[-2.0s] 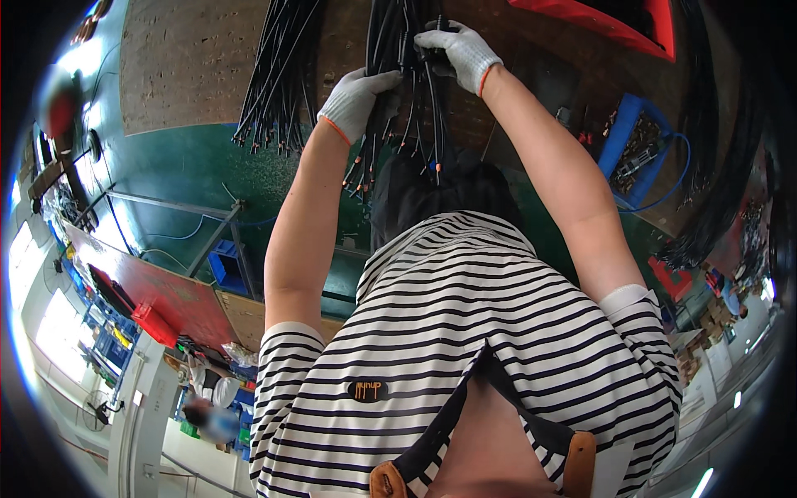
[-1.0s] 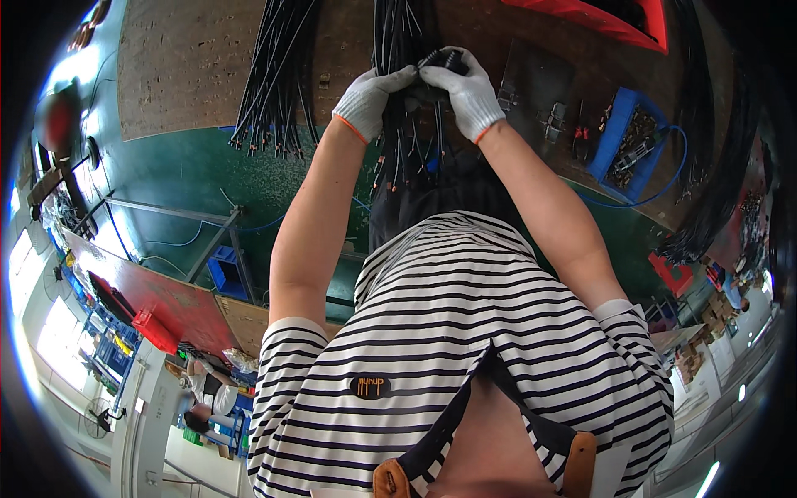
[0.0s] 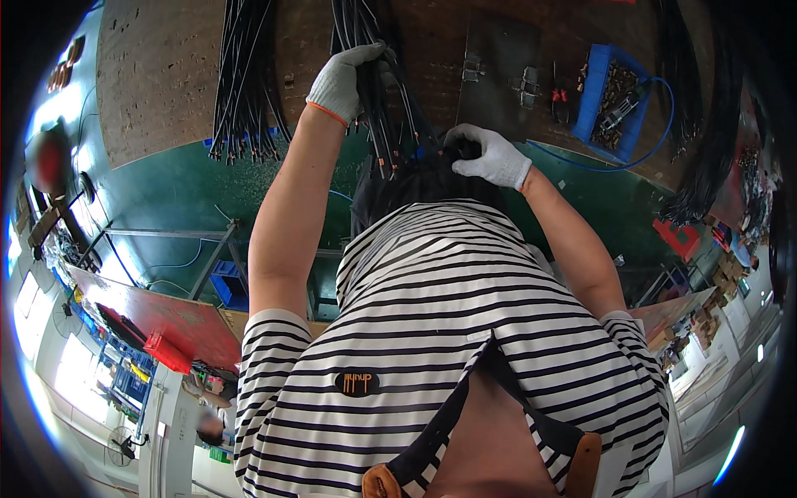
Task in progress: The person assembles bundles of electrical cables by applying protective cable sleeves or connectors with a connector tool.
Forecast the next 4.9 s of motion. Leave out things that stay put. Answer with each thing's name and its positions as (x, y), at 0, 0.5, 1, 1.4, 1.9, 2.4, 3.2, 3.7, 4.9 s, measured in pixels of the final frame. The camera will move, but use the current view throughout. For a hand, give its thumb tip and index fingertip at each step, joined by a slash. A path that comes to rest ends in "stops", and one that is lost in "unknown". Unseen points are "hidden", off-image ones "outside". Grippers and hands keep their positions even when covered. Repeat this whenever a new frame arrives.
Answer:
black cable bundle: (370, 56) (375, 51) (364, 46) (349, 48) (361, 55) (366, 52) (360, 43) (356, 44) (362, 54)
handful of black connector sleeves: (461, 149) (469, 157) (433, 93) (392, 26) (430, 112) (452, 147) (431, 159) (389, 70) (420, 97)
left hand: (376, 47)/(386, 53) (385, 46)/(393, 52) (385, 58)/(385, 58) (348, 63)/(355, 66) (374, 62)/(378, 64) (386, 57)/(387, 55) (375, 64)/(374, 62) (363, 58)/(365, 66) (376, 59)/(375, 62)
right hand: (456, 167)/(445, 144) (462, 181)/(450, 153) (416, 105)/(412, 87) (364, 26)/(376, 18) (419, 130)/(427, 104) (439, 166)/(439, 142) (417, 143)/(412, 142) (377, 69)/(380, 65) (418, 70)/(420, 72)

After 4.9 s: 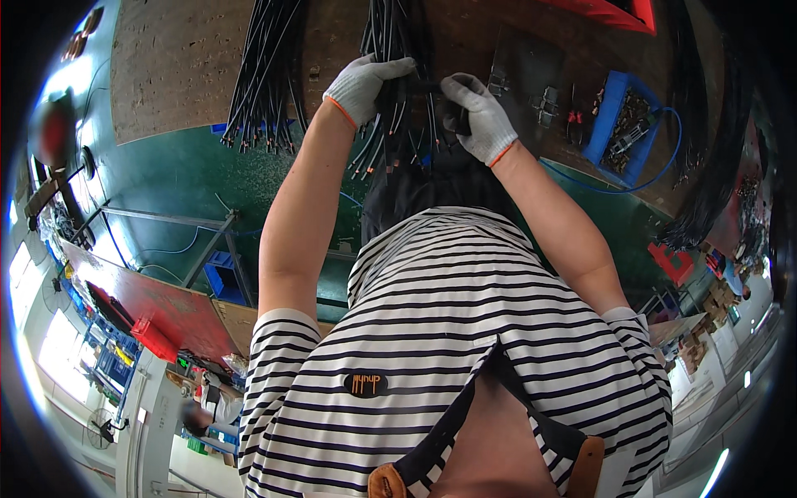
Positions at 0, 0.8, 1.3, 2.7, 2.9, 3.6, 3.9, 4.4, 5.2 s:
black cable bundle: (395, 56) (403, 64) (405, 62) (378, 55) (389, 56) (400, 62) (402, 57) (394, 52) (387, 3)
handful of black connector sleeves: (448, 106) (473, 171) (481, 176) (418, 77) (449, 116) (471, 166) (478, 169) (443, 128) hidden
left hand: (409, 63)/(406, 66) (420, 58)/(421, 60) (427, 60)/(421, 56) (374, 68)/(380, 73) (396, 72)/(397, 75) (417, 63)/(419, 64) (419, 63)/(422, 64) (423, 71)/(422, 74) (379, 76)/(381, 85)
right hand: (449, 79)/(451, 81) (472, 171)/(463, 161) (480, 185)/(469, 171) (417, 68)/(415, 49) (441, 120)/(438, 104) (471, 180)/(466, 159) (475, 183)/(469, 159) (439, 138)/(432, 126) outside

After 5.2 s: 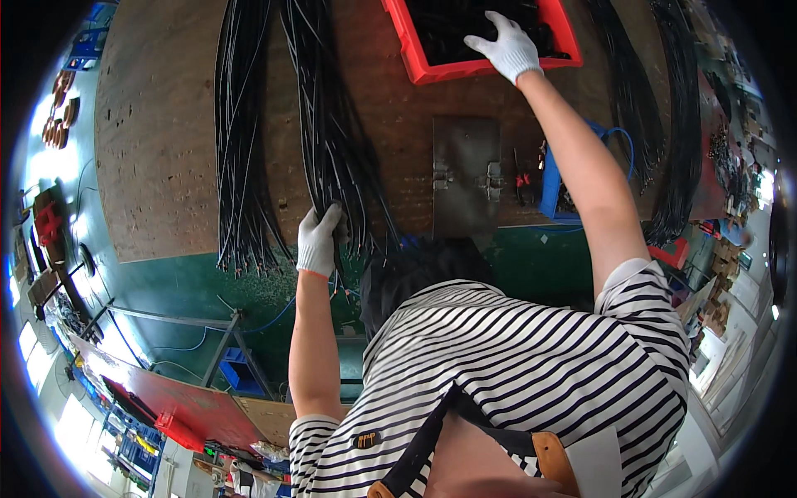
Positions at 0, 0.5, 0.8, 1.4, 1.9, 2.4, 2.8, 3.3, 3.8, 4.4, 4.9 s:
black cable bundle: (326, 131) (323, 116) (322, 108) (324, 109) (338, 150) (335, 170) (340, 169) (344, 179) (348, 181) stops
handful of black connector sleeves: hidden hidden hidden (490, 10) (404, 149) (403, 175) (379, 202) (407, 201) (458, 228) (474, 252) (440, 243)
left hand: (335, 206)/(339, 212) (340, 206)/(345, 207) (345, 204)/(349, 206) (344, 206)/(348, 209) (359, 182)/(366, 190) (357, 206)/(354, 201) (363, 202)/(363, 202) (360, 205)/(364, 202) (371, 206)/(371, 200) (381, 188)/(380, 182) (387, 192)/(384, 187)
right hand: (467, 38)/(490, 12) (404, 42)/(417, 7) (406, 44)/(413, 22) outside (388, 166)/(387, 147) (396, 202)/(382, 170) (373, 229)/(363, 202) (395, 224)/(393, 199) (447, 254)/(447, 227) (466, 281)/(462, 252) (439, 269)/(433, 242)

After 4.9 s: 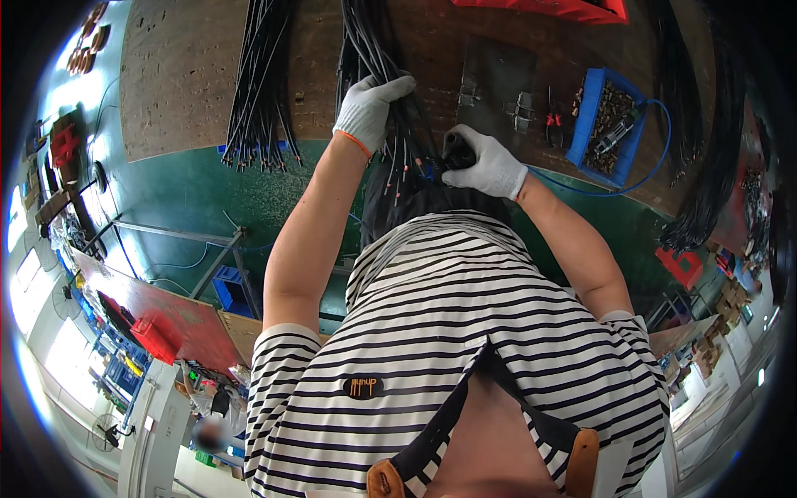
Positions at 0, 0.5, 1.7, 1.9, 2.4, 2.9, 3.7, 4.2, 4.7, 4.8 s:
black cable bundle: (372, 68) (364, 73) (369, 80) (369, 78) (377, 72) (367, 75) (352, 78) (362, 83) (366, 75) (366, 75)
handful of black connector sleeves: (457, 152) (404, 72) (462, 136) (482, 150) (505, 162) (458, 119) (392, 72) (417, 81) (476, 144) (482, 151)
left hand: (408, 81)/(406, 79) (366, 95)/(373, 104) (395, 95)/(395, 98) (401, 92)/(403, 95) (403, 79)/(406, 83) (420, 90)/(419, 90) (386, 103)/(384, 102) (381, 103)/(391, 100) (393, 88)/(400, 86) (394, 84)/(400, 82)
right hand: (451, 179)/(449, 149) (381, 91)/(390, 72) (448, 157)/(450, 131) (469, 175)/(468, 147) (493, 190)/(491, 159) (439, 146)/(439, 123) (368, 92)/(389, 67) (401, 94)/(404, 81) (464, 163)/(462, 143) (468, 172)/(465, 150)

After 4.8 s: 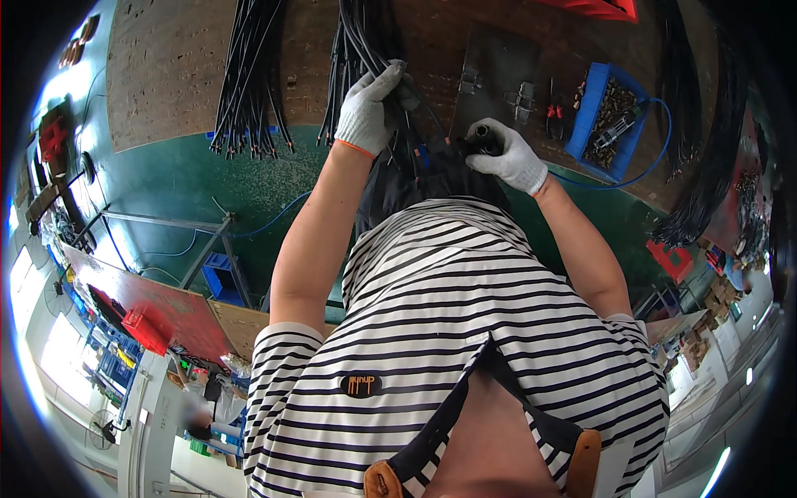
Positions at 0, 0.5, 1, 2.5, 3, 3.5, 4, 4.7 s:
black cable bundle: (365, 60) (365, 58) (363, 63) (362, 68) (367, 56) (367, 57) (365, 46) (364, 43)
handful of black connector sleeves: (483, 142) (489, 151) (465, 135) (453, 97) (457, 94) (479, 153) (510, 178) (503, 178)
left hand: (394, 70)/(401, 68) (397, 65)/(404, 63) (394, 69)/(396, 76) (390, 90)/(391, 94) (426, 78)/(430, 76) (422, 64)/(429, 72) (418, 55)/(425, 60) (438, 59)/(440, 65)
right hand: (469, 163)/(466, 140) (472, 176)/(470, 152) (449, 157)/(450, 137) (444, 89)/(447, 80) (439, 100)/(447, 85) (464, 169)/(462, 153) (498, 191)/(500, 165) (490, 193)/(482, 171)

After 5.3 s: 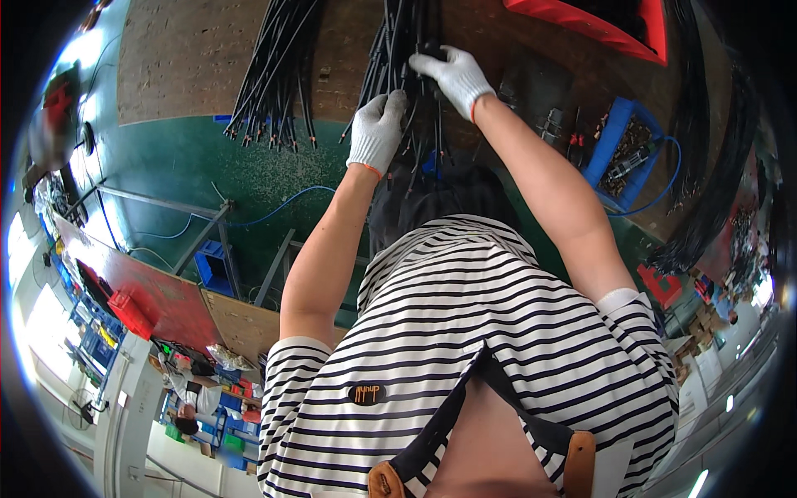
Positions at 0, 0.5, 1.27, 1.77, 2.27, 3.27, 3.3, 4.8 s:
black cable bundle: (398, 62) (401, 56) (407, 44) (393, 59) stops
black cable bundle: (278, 70) (278, 70) (278, 70) (278, 70) (278, 70) (295, 34) (295, 35) (334, 81)
handful of black connector sleeves: (431, 60) (490, 108) (514, 144) (455, 86) (454, 41) (487, 132) (487, 132) (407, 139)
left hand: (399, 94)/(405, 112) (425, 72)/(434, 87) (453, 55)/(461, 60) (452, 112)/(454, 108) (354, 102)/(324, 88) (321, 54)/(308, 45) (321, 53)/(308, 45) (351, 75)/(357, 75)
right hand: (413, 62)/(416, 58) (485, 113)/(483, 90) (506, 159)/(503, 130) (439, 88)/(446, 74) (440, 40)/(449, 33) (474, 130)/(482, 120) (473, 129)/(481, 119) (394, 157)/(397, 130)

